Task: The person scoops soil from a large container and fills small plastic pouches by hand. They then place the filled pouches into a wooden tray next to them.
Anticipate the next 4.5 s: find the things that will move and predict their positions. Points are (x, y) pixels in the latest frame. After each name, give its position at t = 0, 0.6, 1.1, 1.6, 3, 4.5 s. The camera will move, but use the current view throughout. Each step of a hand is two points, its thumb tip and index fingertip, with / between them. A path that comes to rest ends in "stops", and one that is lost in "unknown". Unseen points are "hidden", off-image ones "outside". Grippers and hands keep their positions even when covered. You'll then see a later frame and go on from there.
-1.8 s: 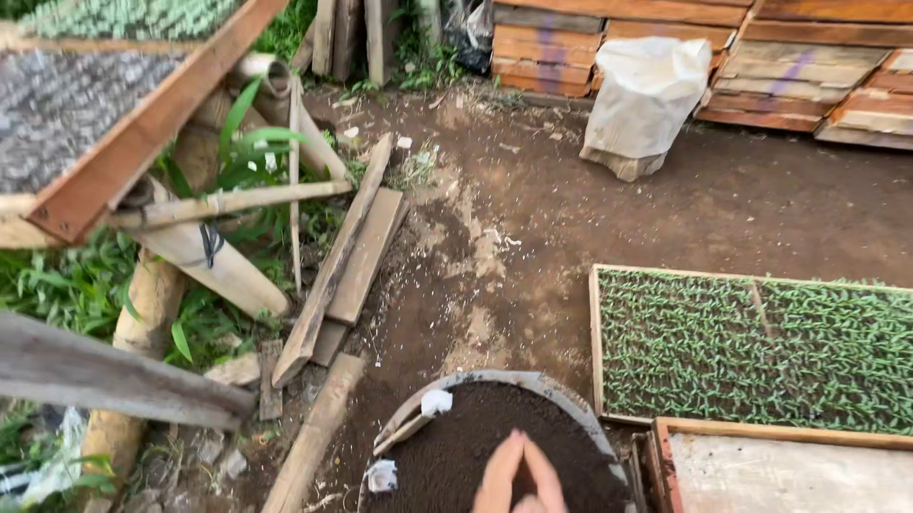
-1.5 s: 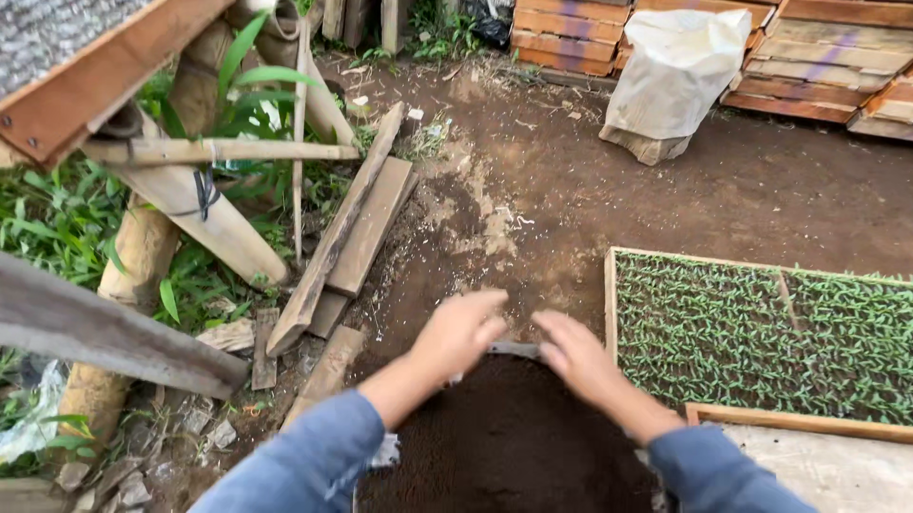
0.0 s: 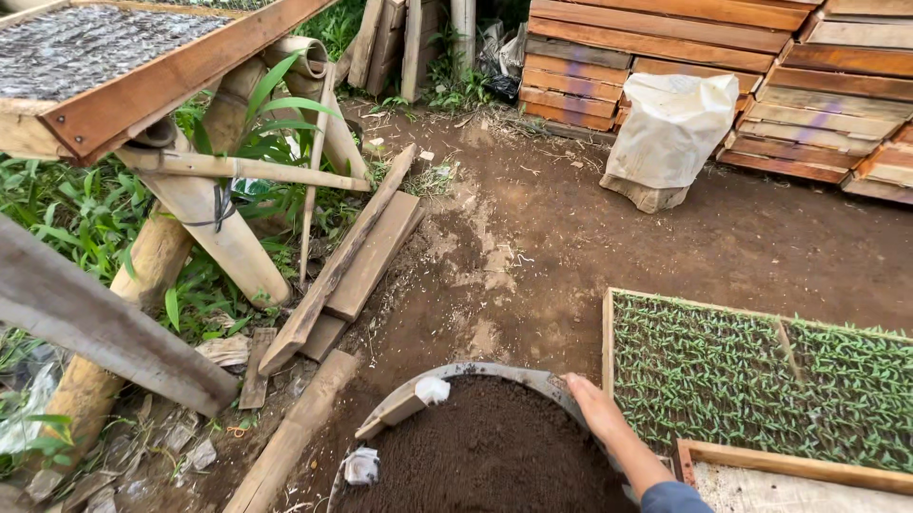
small clear plastic pouch: hidden hidden hidden hidden (372, 458) outside
right hand: (571, 380)/(564, 379) (583, 389)/(573, 382) outside outside outside outside

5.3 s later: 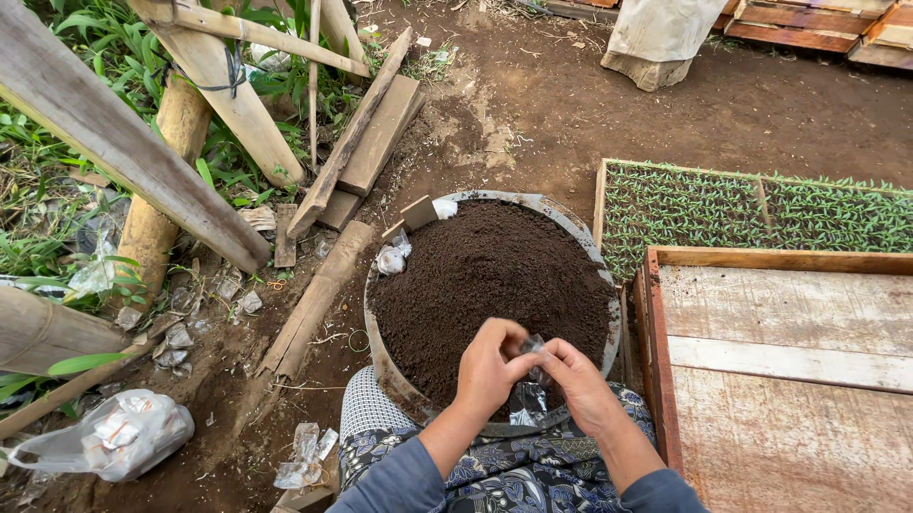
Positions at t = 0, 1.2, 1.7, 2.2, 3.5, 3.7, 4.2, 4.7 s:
small clear plastic pouch: (534, 349) hidden (440, 426) (471, 393) (541, 368) (529, 359) (515, 342) (538, 324)
left hand: (543, 358)/(523, 337) (521, 332)/(530, 323) (438, 432)/(438, 406) (462, 385)/(460, 384) (542, 361)/(538, 365) (529, 340)/(524, 349) (506, 340)/(518, 333) (545, 340)/(535, 316)
right hand: (539, 354)/(542, 365) (579, 256)/(552, 256) (539, 311)/(539, 288) (547, 330)/(553, 299) (549, 364)/(550, 365) (538, 360)/(538, 356) (580, 298)/(581, 293) (578, 243)/(558, 241)

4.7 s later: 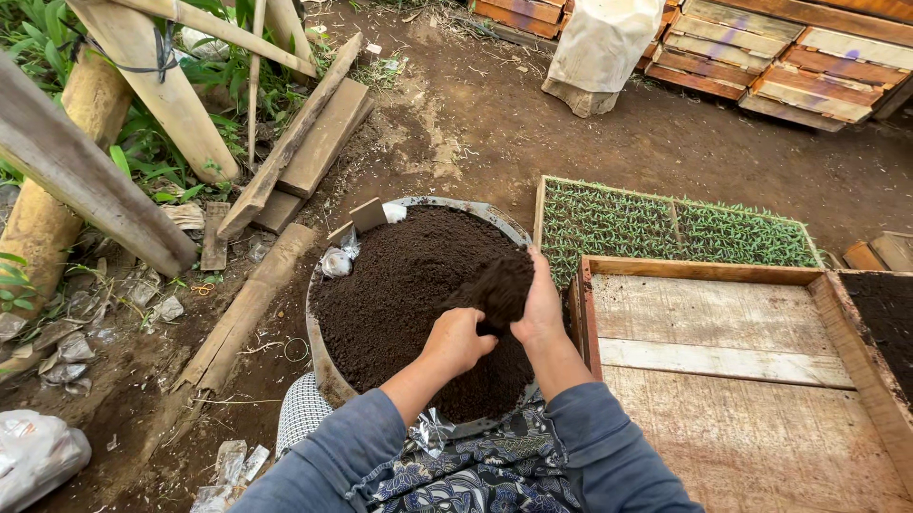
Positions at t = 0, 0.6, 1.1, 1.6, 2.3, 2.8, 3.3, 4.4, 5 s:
small clear plastic pouch: (485, 328) (472, 308) (449, 324) (466, 299) (531, 292) (607, 277) (594, 275) (592, 268) (592, 268)
small clear plastic pouch: (431, 432) (431, 432) hidden hidden hidden hidden (446, 372) (476, 308) (451, 331)
left hand: (492, 343)/(482, 320) (474, 305)/(472, 283) (424, 306)/(444, 307) (412, 288)/(455, 285) (504, 276)/(519, 271) (427, 397)/(419, 391) (440, 392)/(443, 387) (472, 331)/(470, 321) (470, 333)/(452, 309)
right hand: (524, 251)/(505, 249) (492, 325)/(496, 320) (486, 327)/(502, 291) (479, 292)/(470, 276) (529, 296)/(535, 275) (600, 274)/(618, 273) (599, 280)/(604, 273) (520, 290)/(512, 281) (463, 330)/(463, 340)

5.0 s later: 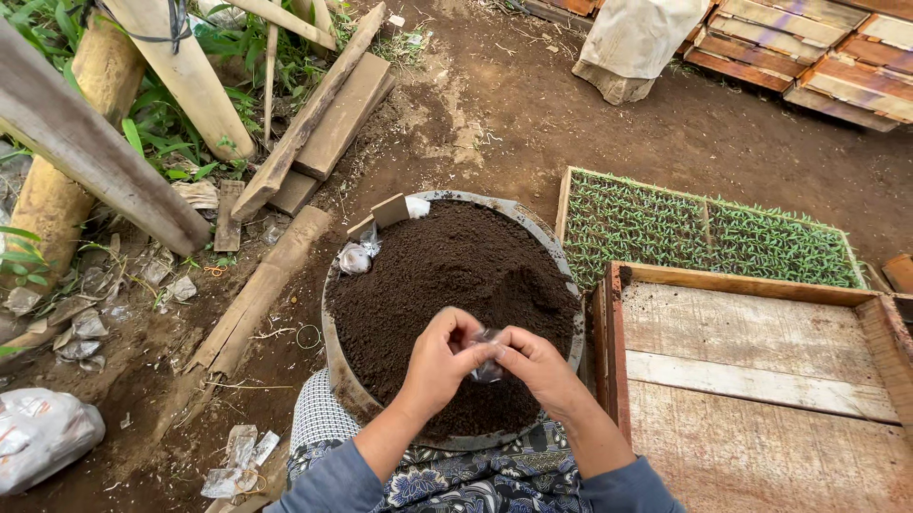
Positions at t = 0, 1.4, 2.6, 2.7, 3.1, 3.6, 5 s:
small clear plastic pouch: (485, 356) (500, 334) (454, 319) (458, 315) (474, 319) (587, 297) (621, 293)
left hand: (500, 351)/(481, 323) (500, 347)/(497, 335) (405, 298)/(449, 300) (409, 299)/(454, 297) (417, 302)/(469, 289) (478, 292)/(503, 281) (390, 327)/(397, 318)
right hand: (492, 346)/(491, 356) (544, 261)/(525, 270) (485, 316)/(488, 292) (480, 318)/(476, 291) (489, 301)/(488, 287) (582, 304)/(589, 284) (570, 304)/(572, 287)

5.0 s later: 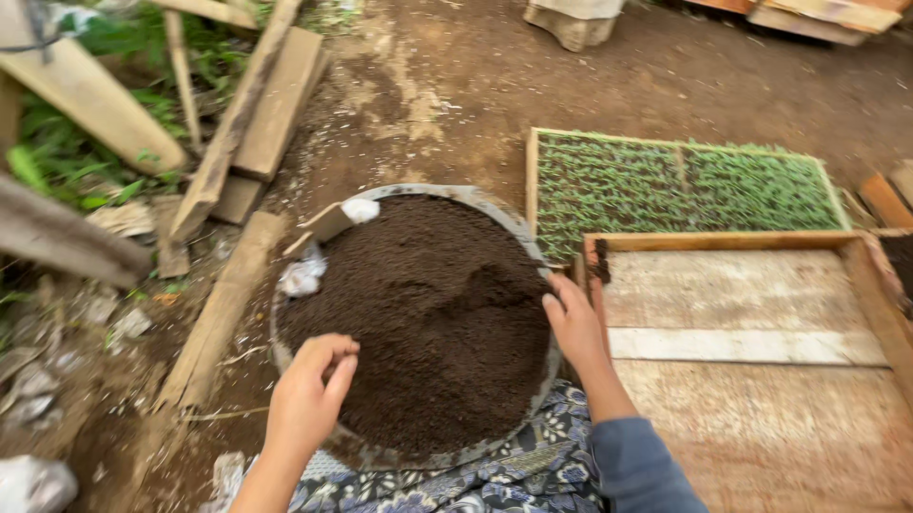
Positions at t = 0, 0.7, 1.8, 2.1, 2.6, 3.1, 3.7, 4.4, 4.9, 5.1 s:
small clear plastic pouch: hidden (298, 261) (440, 397) (437, 392) (440, 379) (473, 364) (487, 345) (418, 356) (437, 346) (442, 346)
left hand: (349, 361)/(356, 349) (311, 258)/(305, 254) (421, 406)/(437, 386) (420, 373)/(433, 384) (428, 368)/(431, 367) (467, 369)/(471, 354) (490, 341)/(490, 312) (380, 333)/(417, 323) (383, 328)/(435, 317) (388, 329)/(442, 312)
right hand: (548, 297)/(549, 276) (475, 344)/(478, 316) (464, 373)/(463, 377) (459, 385)/(458, 379) (507, 304)/(498, 297) (520, 262)/(511, 277) (498, 366)/(499, 346) (465, 357)/(480, 310) (466, 336)/(453, 317) (463, 323)/(458, 320)

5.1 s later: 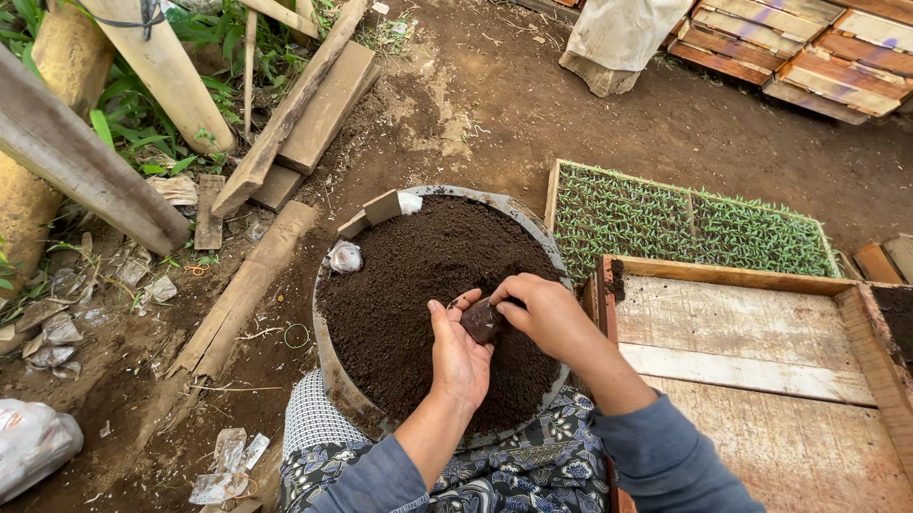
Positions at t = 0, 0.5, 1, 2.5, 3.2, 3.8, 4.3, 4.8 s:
small clear plastic pouch: (482, 319) (534, 311) (623, 308) stops
small clear plastic pouch: hidden hidden hidden (348, 253) (359, 254) (444, 368) (432, 375) (453, 359)
left hand: (427, 305)/(476, 297) (473, 290)/(514, 278) (490, 309)/(506, 304) (361, 265)/(339, 243) (347, 249)/(344, 256) (443, 354)/(437, 353) (416, 364)/(414, 369) (446, 348)/(434, 356)
right hand: (499, 305)/(495, 302) (526, 317)/(530, 288) (619, 311)/(631, 303) (496, 345)/(496, 318) (493, 344)/(494, 316) (457, 364)/(466, 366) (451, 374)/(456, 358) (452, 362)/(454, 353)

